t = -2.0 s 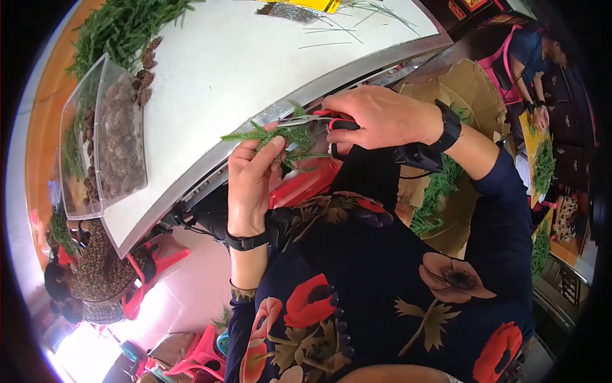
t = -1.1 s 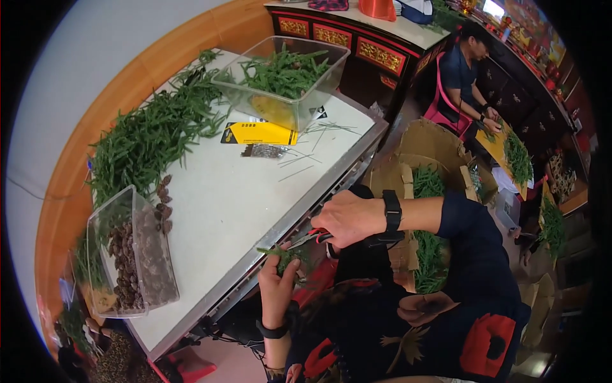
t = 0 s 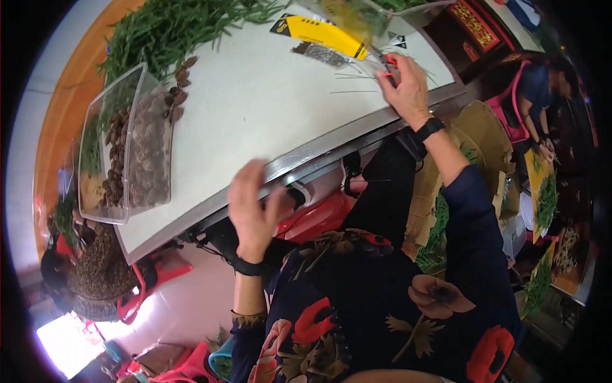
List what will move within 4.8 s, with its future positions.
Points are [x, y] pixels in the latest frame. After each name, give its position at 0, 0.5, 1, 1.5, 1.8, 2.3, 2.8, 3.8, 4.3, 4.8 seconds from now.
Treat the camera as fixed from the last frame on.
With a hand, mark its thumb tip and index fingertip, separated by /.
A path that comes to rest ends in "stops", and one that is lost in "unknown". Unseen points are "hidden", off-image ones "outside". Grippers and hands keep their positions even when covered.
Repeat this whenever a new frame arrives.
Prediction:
red-handled pliers: [386, 65] [387, 67] [404, 72] [414, 70] [413, 67] [423, 65] [430, 66] [385, 63] [386, 65] [380, 65]
left hand: [279, 188]/[259, 164] [349, 193]/[335, 138] [353, 179]/[339, 131] [223, 229]/[192, 194] [163, 268]/[136, 259] [186, 267]/[181, 265] [153, 268]/[129, 262] [348, 174]/[346, 133] [291, 174]/[252, 134] [266, 149]/[243, 126]
right hand: [378, 72]/[387, 56] [379, 74]/[389, 59] [386, 79]/[395, 63] [397, 76]/[401, 61] [397, 73]/[401, 59] [410, 69]/[413, 57] [417, 69]/[420, 58] [375, 73]/[385, 58] [377, 73]/[388, 59] [372, 75]/[387, 58]

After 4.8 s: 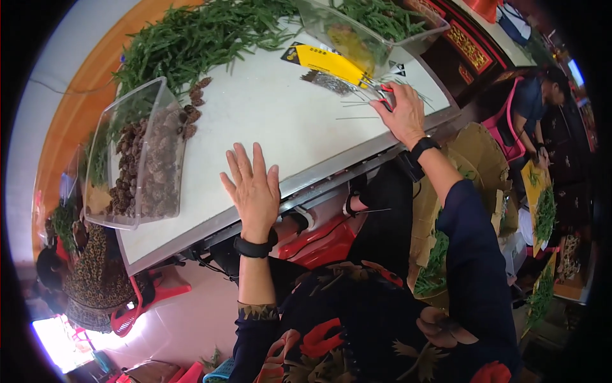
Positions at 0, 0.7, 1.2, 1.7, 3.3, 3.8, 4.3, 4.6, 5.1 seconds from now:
small bunch of thin wires: hidden hidden hidden hidden hidden [316, 69] [307, 62] [312, 51] [290, 90]
left hand: [276, 170]/[256, 146] [240, 170]/[235, 173] stops
right hand: [375, 102]/[389, 86] [380, 97]/[389, 84] [345, 88]/[348, 85] [356, 78]/[355, 74] [325, 80]/[328, 79] [321, 74]/[324, 71] [311, 65]/[318, 64] [312, 45]/[314, 47] [293, 85]/[295, 85]

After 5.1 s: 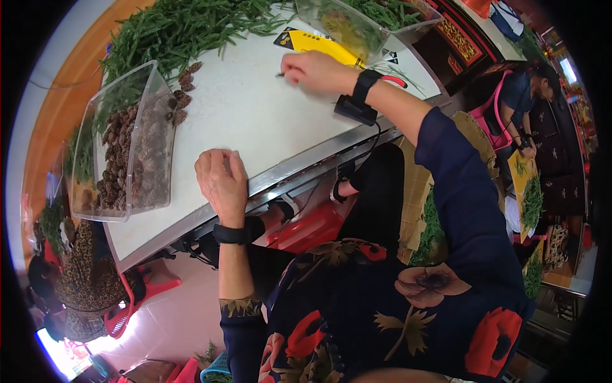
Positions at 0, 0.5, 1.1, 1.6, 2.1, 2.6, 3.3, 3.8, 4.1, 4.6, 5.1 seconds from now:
small bunch of thin wires: [283, 74] [299, 90] stops
small brown pine cone: hidden hidden hidden hidden [238, 148] [247, 168] [244, 157] [260, 173] [268, 178] [270, 182] [270, 184]
single thin wire: hidden [303, 92] [303, 92] [303, 92] [303, 92] [305, 95] [306, 105] [272, 166] [286, 191] stops
left hand: [234, 154]/[229, 157] [233, 154]/[228, 157] [220, 95]/[210, 93] [189, 78]/[185, 80] [244, 150]/[243, 134] [251, 167]/[249, 157] [250, 168]/[241, 153] [258, 182]/[247, 160] [264, 184]/[258, 162] [272, 191]/[259, 168] [277, 193]/[258, 165]
right hand: [287, 69]/[288, 69] [342, 94]/[344, 91] [350, 99]/[359, 101] [346, 102]/[357, 105] [349, 101]/[355, 101] [314, 103]/[324, 101] [315, 106]/[311, 106] [304, 165]/[296, 161] [308, 184]/[304, 177] [313, 189]/[310, 183] [312, 192]/[309, 186]

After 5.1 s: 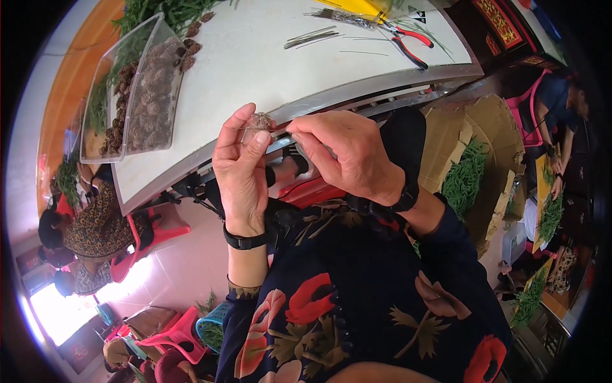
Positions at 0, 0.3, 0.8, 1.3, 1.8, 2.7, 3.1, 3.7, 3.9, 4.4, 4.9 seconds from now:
small brown pine cone: [259, 124] [256, 126] [265, 128] [265, 137] [269, 140] [274, 139] [276, 140] [279, 145] [283, 150] [292, 164] [295, 148]
single thin wire: [273, 131] [273, 129] [267, 123] [263, 131] [272, 134] [278, 130] [282, 130] [285, 135] [291, 138] [308, 150] [307, 137]
left hand: [264, 135]/[249, 106] [265, 135]/[247, 108] [265, 138]/[253, 111] [245, 135]/[252, 121] [246, 137]/[255, 127] [253, 137]/[262, 127] [255, 133]/[266, 125] [258, 136]/[270, 126] [261, 142]/[275, 133] [267, 154]/[284, 152] [278, 135]/[292, 132]
right hand: [302, 136]/[297, 128] [299, 137]/[296, 129] [297, 135]/[295, 131] [292, 140]/[297, 139] [298, 136]/[299, 132] [299, 129]/[298, 126] [301, 125]/[302, 123] [304, 131]/[299, 129] [305, 133]/[304, 131] [315, 143]/[315, 140] [315, 140]/[317, 137]

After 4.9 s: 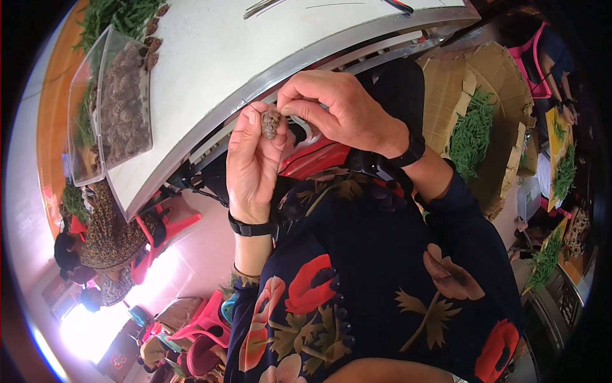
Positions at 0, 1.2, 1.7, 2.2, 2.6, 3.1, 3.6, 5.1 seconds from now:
small brown pine cone: [271, 124] [274, 129] [277, 139] [292, 142] [274, 140] [277, 137] [276, 136] [286, 134]
single thin wire: [274, 111] [277, 116] [272, 127] [275, 125] [277, 122] [275, 115] [273, 118] [284, 124]
left hand: [248, 113]/[264, 106] [249, 119]/[266, 114] [250, 127]/[275, 121] [283, 128]/[296, 128] [263, 126]/[275, 120] [264, 128]/[262, 112] [263, 128]/[257, 108] [278, 128]/[294, 133]
right hand: [290, 111]/[292, 107] [288, 108]/[291, 106] [292, 117]/[294, 112] [279, 116]/[277, 112] [291, 87]/[280, 80] [284, 113]/[279, 117] [275, 118]/[273, 124] [304, 118]/[286, 120]

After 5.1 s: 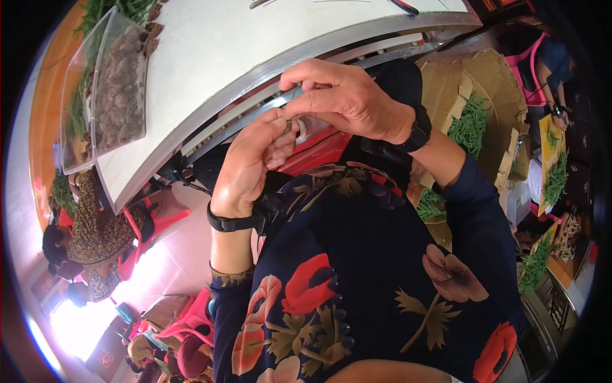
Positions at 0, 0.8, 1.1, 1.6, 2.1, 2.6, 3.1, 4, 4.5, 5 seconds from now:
small brown pine cone: [287, 124] [288, 108] [290, 108] [296, 119] [290, 103] [298, 96] [293, 65] [322, 32] [318, 35] [314, 32]
single thin wire: [286, 114] [295, 104] [297, 99] [294, 106] [297, 91] [296, 82] [296, 48] [322, 20] [317, 26] [312, 21]
left hand: [280, 118]/[296, 124] [296, 113]/[288, 114] [294, 109]/[291, 109] [288, 113]/[308, 116] [299, 103]/[301, 96] [290, 90]/[290, 84] [297, 75]/[279, 66] outside unknown
right hand: [307, 109]/[290, 109] [303, 103]/[304, 99] [312, 94]/[307, 86] [314, 103]/[299, 101] [309, 87]/[306, 78] [297, 80]/[291, 78] [306, 49]/[300, 51] [328, 25]/[328, 25] [326, 29]/[329, 30] [320, 25]/[322, 26]

